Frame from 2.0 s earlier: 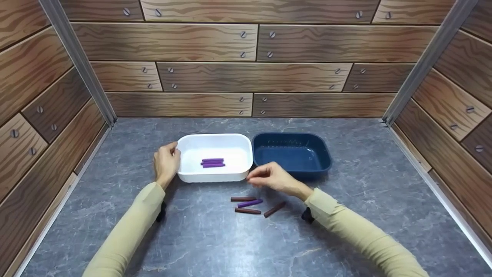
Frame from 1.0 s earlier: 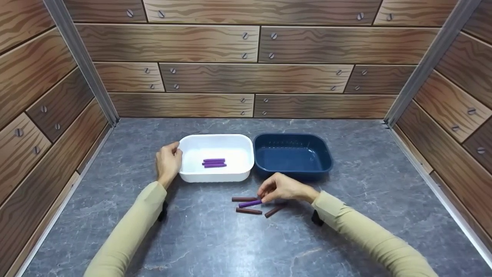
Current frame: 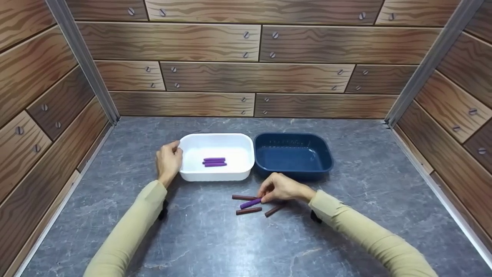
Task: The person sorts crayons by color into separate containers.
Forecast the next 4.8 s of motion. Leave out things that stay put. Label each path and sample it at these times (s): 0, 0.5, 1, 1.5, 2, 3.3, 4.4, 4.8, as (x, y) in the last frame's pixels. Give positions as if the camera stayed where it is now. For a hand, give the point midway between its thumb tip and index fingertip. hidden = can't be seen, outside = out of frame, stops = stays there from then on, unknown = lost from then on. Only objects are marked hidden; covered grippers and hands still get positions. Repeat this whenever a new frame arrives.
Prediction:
purple crayon: (252, 202) (252, 199) (248, 192) (242, 184) (233, 174) (218, 144) (214, 153) (215, 154)
right hand: (267, 202) (266, 199) (263, 192) (258, 185) (250, 177) (234, 150) (231, 157) (232, 158)

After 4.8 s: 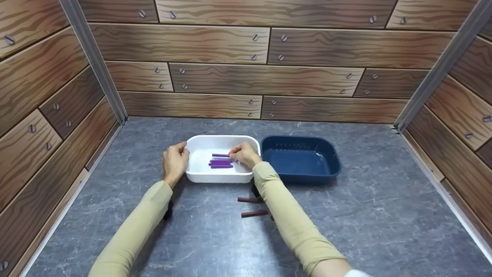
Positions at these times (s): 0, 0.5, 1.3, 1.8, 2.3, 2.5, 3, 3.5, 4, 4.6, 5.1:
left hand: (195, 149) (195, 148) (195, 148) (195, 149) (196, 148) (198, 147) (210, 147) (220, 150) (238, 159) (247, 177) (246, 189)
right hand: (239, 160) (236, 159) (235, 154) (237, 151) (254, 152) (268, 153) (303, 150) (333, 148) (338, 149) stops

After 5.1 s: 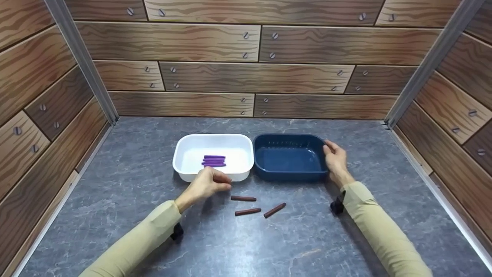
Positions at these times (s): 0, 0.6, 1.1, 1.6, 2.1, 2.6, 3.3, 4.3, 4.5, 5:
brown crayon: (244, 199) (244, 199) (245, 199) (244, 199) (244, 199) (245, 199) (245, 197) (262, 188) (268, 183) (275, 167)
left hand: (240, 187) (243, 197) (243, 200) (243, 200) (243, 201) (243, 202) (243, 199) (260, 192) (265, 187) (272, 173)

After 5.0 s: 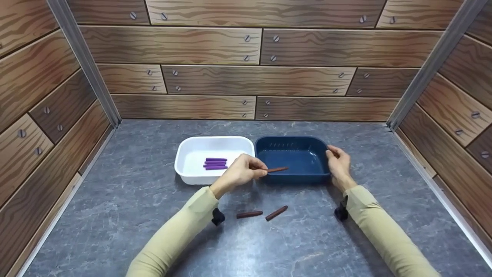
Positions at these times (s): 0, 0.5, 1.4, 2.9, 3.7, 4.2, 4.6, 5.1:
brown crayon: (277, 169) (286, 161) (296, 158) (294, 167) stops
left hand: (274, 175) (283, 166) (295, 163) (293, 169) (293, 169) (298, 158) (289, 156) (276, 166)

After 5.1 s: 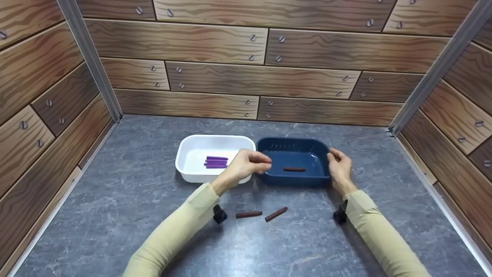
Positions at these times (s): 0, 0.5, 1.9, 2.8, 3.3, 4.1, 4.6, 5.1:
brown crayon: (249, 214) (249, 214) (249, 214) (249, 214) (250, 214) (250, 216) (253, 203) (258, 196)
left hand: (278, 167) (268, 176) (250, 202) (249, 216) (250, 217) (249, 216) (252, 208) (255, 201)

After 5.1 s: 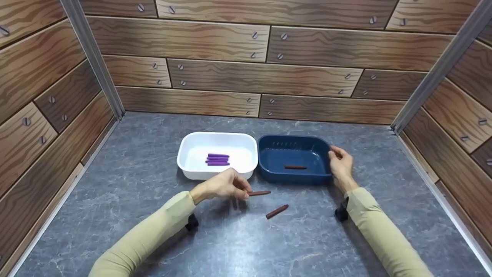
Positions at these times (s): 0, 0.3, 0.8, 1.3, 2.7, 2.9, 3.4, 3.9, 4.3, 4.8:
brown crayon: (259, 193) (262, 191) (268, 176) (278, 161) (299, 151) (299, 155) (296, 162) stops
left hand: (256, 199) (259, 195) (267, 182) (276, 168) (298, 157) (298, 160) (296, 165) stops

